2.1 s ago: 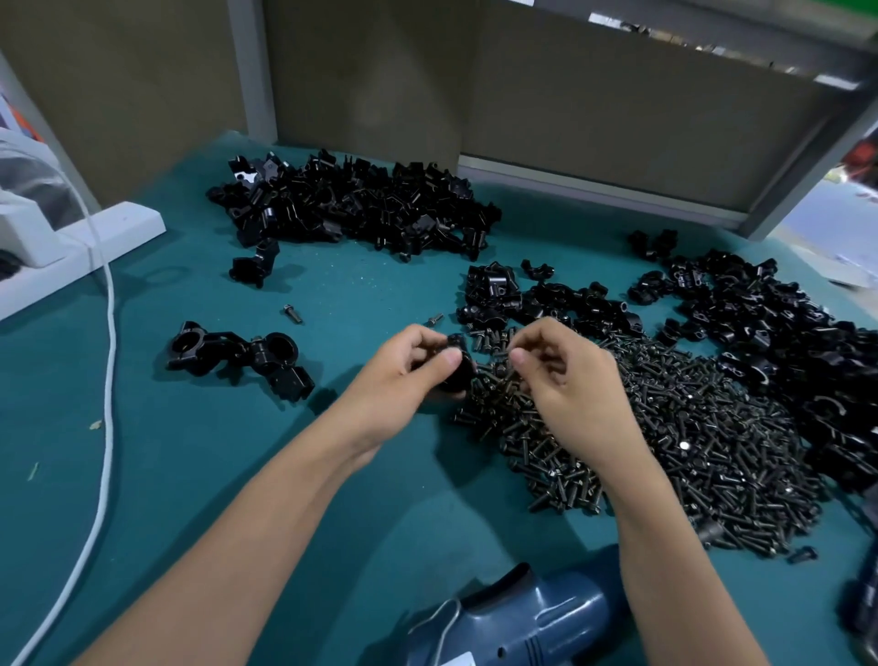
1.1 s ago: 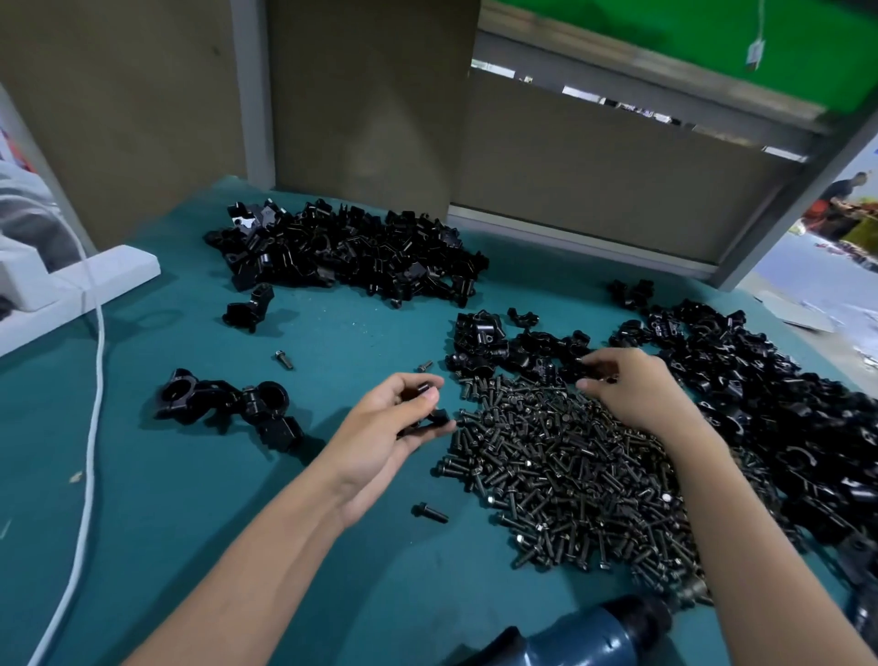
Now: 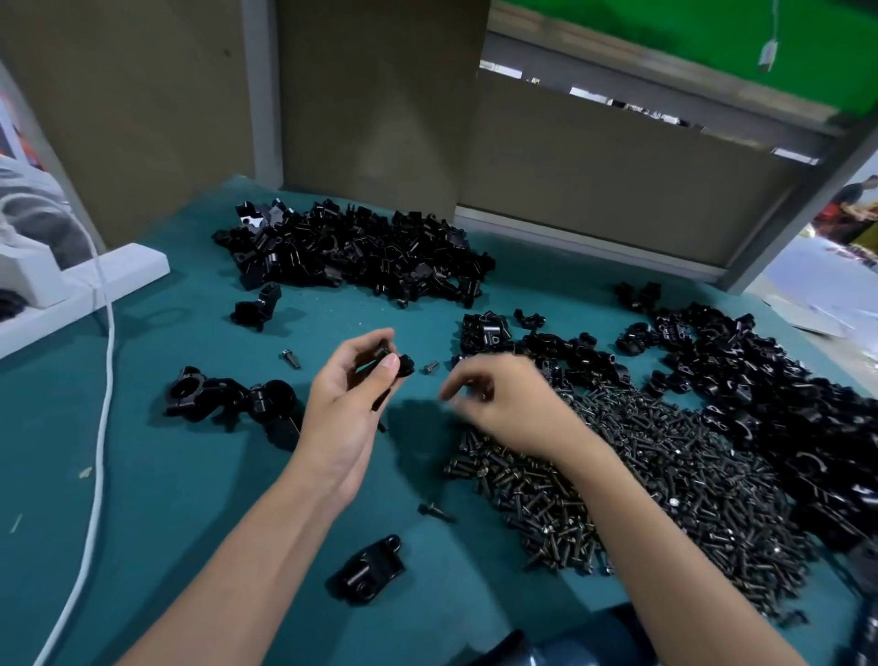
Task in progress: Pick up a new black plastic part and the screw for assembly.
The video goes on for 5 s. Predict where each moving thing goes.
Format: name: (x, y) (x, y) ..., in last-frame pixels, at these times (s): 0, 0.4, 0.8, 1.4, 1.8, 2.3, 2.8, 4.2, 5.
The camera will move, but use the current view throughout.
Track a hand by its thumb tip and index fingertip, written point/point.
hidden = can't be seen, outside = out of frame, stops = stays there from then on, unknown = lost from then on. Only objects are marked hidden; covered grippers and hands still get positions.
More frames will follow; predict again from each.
black plastic clamp body: (386, 371) (406, 386) (415, 389) (407, 390) (408, 387) (424, 398) (416, 381) (415, 400) (414, 404)
small black plastic part: hidden (461, 352) (479, 354) hidden hidden hidden hidden hidden hidden
black plastic clamp cap: hidden hidden hidden hidden (480, 333) (450, 329) (434, 359) (432, 376) (431, 381)
left hand: (392, 361)/(397, 337) (412, 375)/(418, 354) (423, 380)/(427, 357) (413, 376)/(416, 357) (414, 376)/(418, 356) (425, 382)/(433, 362) (428, 384)/(425, 354) (419, 373)/(428, 368) (418, 376)/(428, 374)
right hand: (452, 397)/(437, 397) (452, 349)/(471, 357) (479, 337)/(465, 371) (599, 359)/(606, 358) (478, 326)/(505, 341) (458, 334)/(454, 320) (435, 372)/(455, 380) (485, 377)/(467, 371) (425, 504)/(421, 494)

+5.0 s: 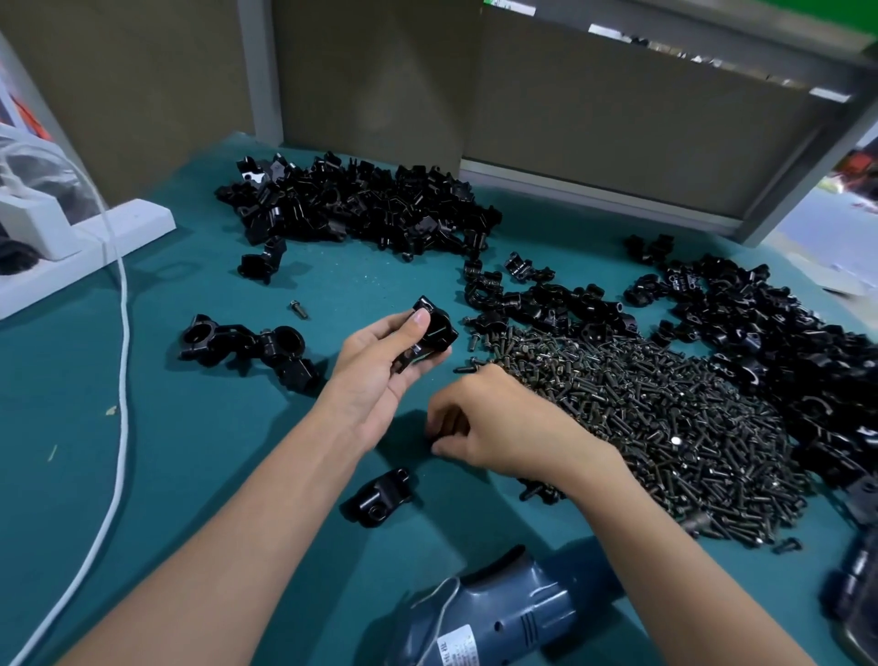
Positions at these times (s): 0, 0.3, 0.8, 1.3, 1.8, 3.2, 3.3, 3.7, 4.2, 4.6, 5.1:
black plastic clamp body: (420, 346) (435, 350) (448, 346) (421, 338) (426, 345) (440, 355) (439, 352) (435, 350) (439, 354) (439, 356) (455, 360)
black plastic clamp cap: (436, 324) (452, 331) (459, 336) (434, 321) (440, 328) (457, 344) (456, 340) (450, 337) (454, 340) (455, 344) (471, 347)
dark metal screw: (436, 442) (473, 321) (463, 328) (430, 301) (437, 308) (444, 319) (447, 316) (445, 313) (451, 317) (450, 319) (461, 323)
dark metal screw: hidden hidden hidden hidden (469, 408) (478, 344) (480, 340) hidden hidden hidden hidden
dark metal screw: hidden hidden hidden hidden hidden hidden hidden hidden hidden (501, 414) (489, 347)
left hand: (423, 317)/(433, 318) (444, 327)/(446, 320) (456, 335)/(451, 323) (417, 312)/(427, 314) (424, 318)/(433, 321) (441, 331)/(455, 335) (440, 327)/(457, 332) (433, 321)/(448, 329) (442, 325)/(451, 335) (440, 330)/(453, 337) (453, 335)/(470, 343)
right hand: (433, 441)/(428, 432) (486, 322)/(493, 312) (468, 328)/(473, 322) (455, 421)/(458, 398) (464, 411)/(446, 397) (483, 352)/(486, 347) (485, 348)/(489, 342) (520, 396)/(524, 383) (536, 426)/(502, 412) (518, 412)/(489, 402) (496, 351)/(492, 336)

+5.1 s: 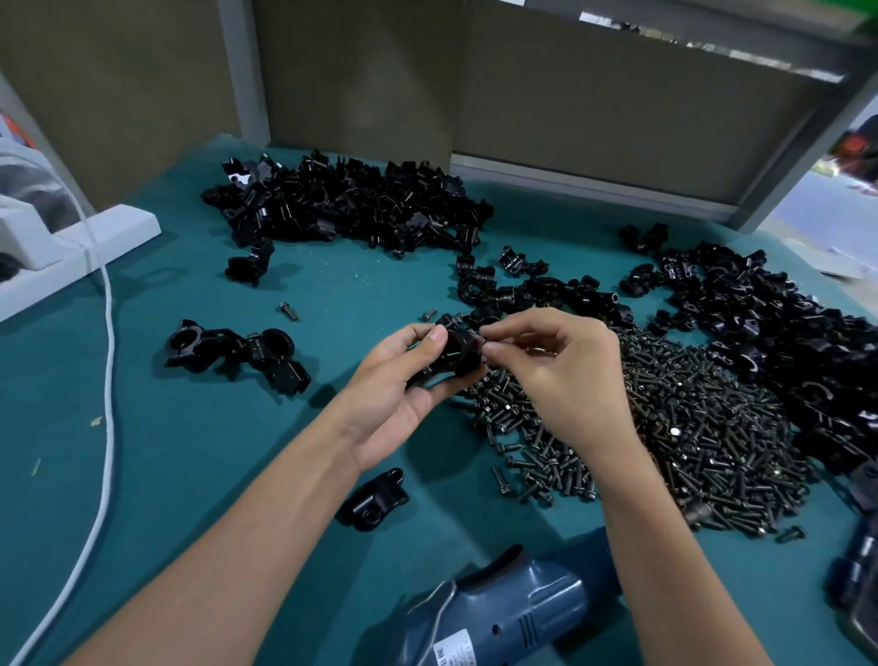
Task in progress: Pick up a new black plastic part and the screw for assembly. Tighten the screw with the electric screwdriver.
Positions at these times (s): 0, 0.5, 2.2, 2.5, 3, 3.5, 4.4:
black plastic clamp body: (446, 358) (443, 364) (436, 369) (439, 374) (442, 385) stops
blue electric screwdriver: (516, 607) (516, 607) (726, 288) (695, 303) (692, 312) (690, 315) (684, 316)
left hand: (443, 333)/(461, 340) (439, 339)/(469, 345) (470, 399)/(468, 357) (475, 406)/(470, 359) (470, 416)/(472, 373) (472, 418)/(473, 376) (469, 420)/(472, 380)
right hand: (488, 347)/(483, 332) (472, 365)/(475, 350) (757, 242)/(707, 268) (713, 259)/(681, 272) (706, 265)/(677, 280) (703, 269)/(673, 286) (696, 272)/(664, 288)

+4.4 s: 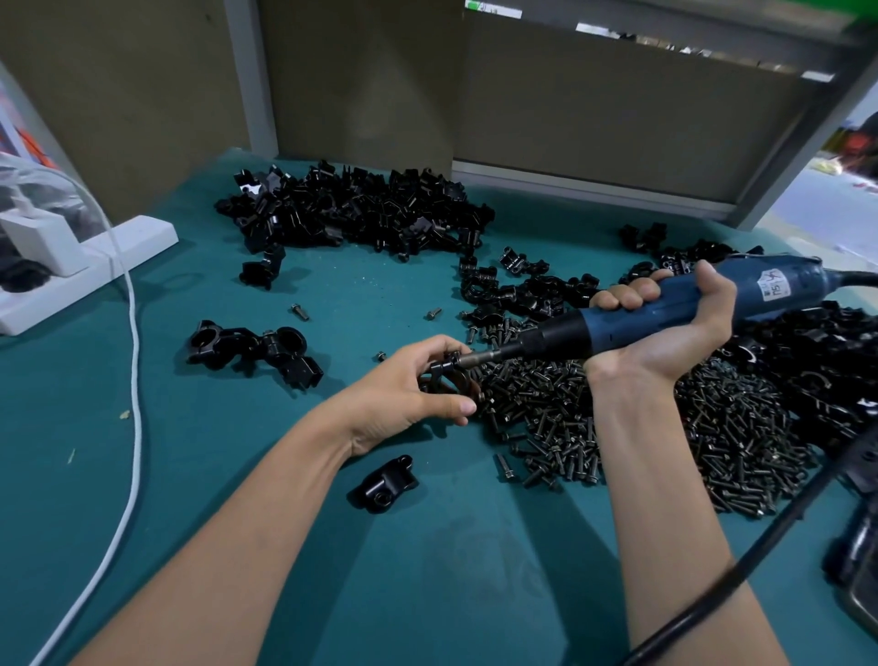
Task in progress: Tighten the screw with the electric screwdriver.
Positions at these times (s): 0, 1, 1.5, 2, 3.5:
black plastic clamp body: (447, 379) (454, 394) (462, 407) (440, 372) (436, 369)
blue electric screwdriver: (676, 305) (684, 300) (695, 305) (706, 311) (684, 321)
left hand: (474, 409)/(476, 372) (488, 420)/(490, 381) (486, 435)/(500, 406) (462, 403)/(469, 362) (462, 412)/(463, 365)

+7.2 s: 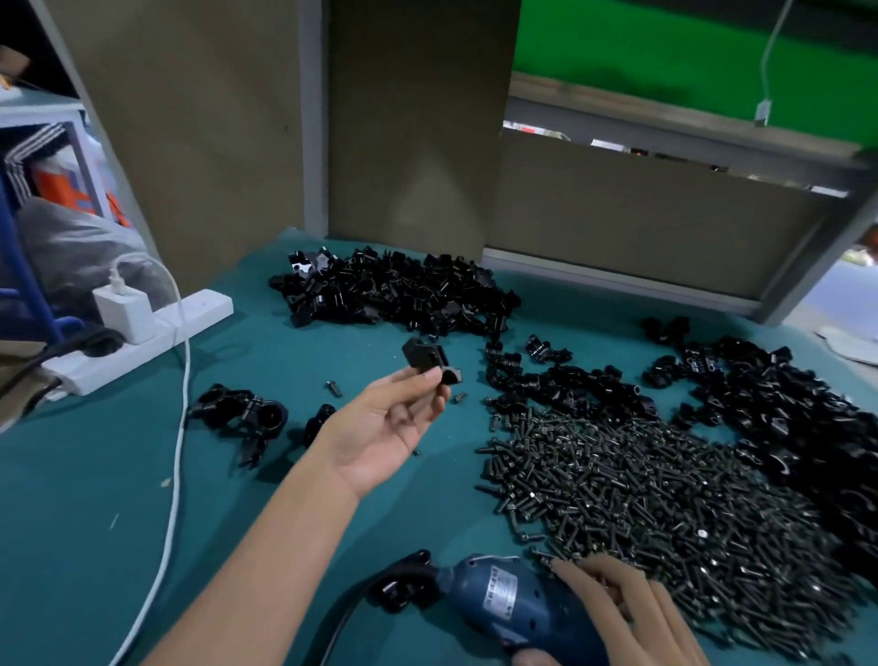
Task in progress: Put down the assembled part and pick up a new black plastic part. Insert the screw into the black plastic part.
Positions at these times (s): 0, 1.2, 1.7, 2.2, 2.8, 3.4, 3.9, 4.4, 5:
black plastic clamp body: hidden (469, 414) (454, 404) (464, 414) (458, 421) (455, 424) (454, 422) (459, 426) (470, 430)
black plastic clamp cap: (539, 349) (539, 349) (539, 336) (531, 334) (476, 400) (470, 399) (469, 405) (475, 409) (485, 415)

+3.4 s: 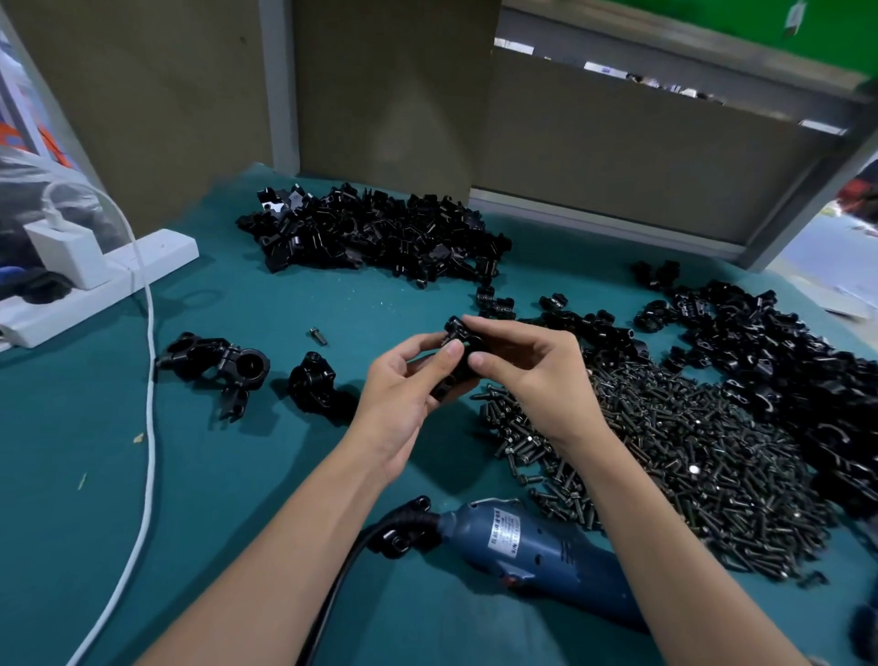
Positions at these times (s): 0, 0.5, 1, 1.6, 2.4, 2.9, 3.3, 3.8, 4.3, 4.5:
black plastic clamp body: (450, 368) (448, 367) (454, 371) (465, 375) (471, 373) (466, 379) (444, 362) (449, 372) (446, 367) (440, 362)
black plastic clamp cap: (466, 342) (465, 348) (471, 352) (481, 359) (487, 362) (482, 370) (461, 346) (466, 355) (462, 351) (456, 349)
dark metal screw: hidden hidden (574, 371) (585, 366) (493, 348) (484, 354) (451, 325) (460, 335) (454, 332) (448, 328)
dark metal screw: hidden hidden hidden hidden hidden hidden hidden (509, 362) (496, 339) (574, 344)
left hand: (456, 345)/(464, 337) (450, 342)/(461, 339) (456, 346)/(467, 349) (468, 352)/(477, 355) (473, 360)/(480, 355) (477, 371)/(476, 359) (440, 341)/(450, 339) (448, 349)/(460, 348) (441, 344)/(454, 344) (437, 343)/(450, 340)
right hand: (470, 357)/(468, 315) (481, 341)/(468, 315) (577, 377)/(571, 366) (590, 364)/(581, 365) (503, 351)/(503, 344) (494, 348)/(486, 344) (554, 347)/(528, 347) (510, 360)/(512, 355) (498, 345)/(498, 332) (584, 346)/(563, 330)

